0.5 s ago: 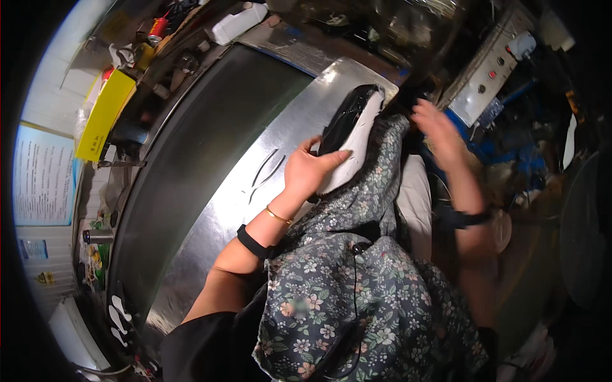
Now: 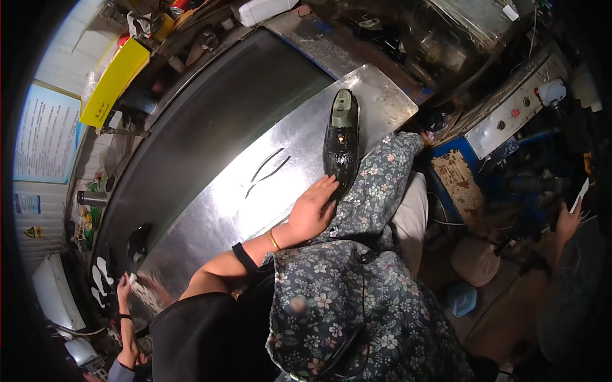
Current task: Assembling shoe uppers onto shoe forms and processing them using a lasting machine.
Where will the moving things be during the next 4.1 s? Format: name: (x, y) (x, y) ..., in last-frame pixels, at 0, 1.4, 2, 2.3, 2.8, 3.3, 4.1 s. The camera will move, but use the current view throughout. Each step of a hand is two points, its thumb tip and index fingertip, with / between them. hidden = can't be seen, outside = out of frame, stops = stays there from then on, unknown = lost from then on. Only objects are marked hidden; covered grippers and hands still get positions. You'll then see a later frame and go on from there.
glossy black shoe on a green last with white insole: (341, 143) (350, 139) (396, 149) (554, 181) (573, 187) (574, 187) (580, 174)
glossy black shoe on a green last with white insole: (578, 197) (419, 156) (369, 39) stops
black shoe upper on a last with white insole: (139, 243) (139, 243) (139, 243) hidden hidden hidden (145, 197)
left hand: (333, 203)/(338, 183) (361, 131)/(339, 109) (382, 148)/(379, 132) (374, 196)/(380, 182) (361, 191)/(365, 185) (363, 194)/(366, 189) (170, 192)/(157, 197)
right hand: (563, 200)/(578, 196) (456, 178)/(455, 167) (410, 184)/(414, 147) (533, 212)/(556, 196) (557, 201)/(573, 188) (556, 190)/(569, 184) (557, 163)/(560, 152)

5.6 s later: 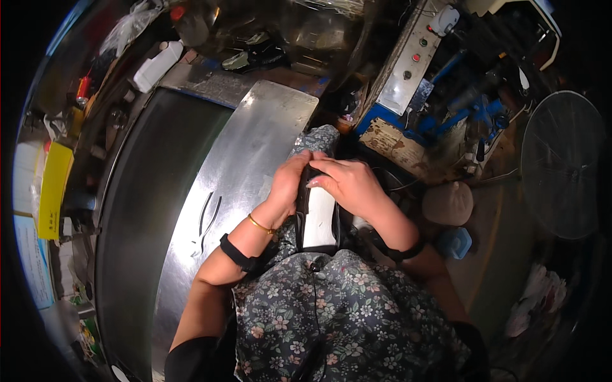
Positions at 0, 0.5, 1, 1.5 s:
black shoe upper on a last with white insole: (318, 208) (306, 206) (317, 206) (295, 204)
left hand: (309, 154)/(319, 155) (300, 172)/(296, 159) (306, 168)/(301, 157) (271, 165)/(271, 178)
right hand: (318, 186)/(320, 166) (328, 183)/(311, 197) (315, 189)/(317, 185) (301, 200)/(313, 185)

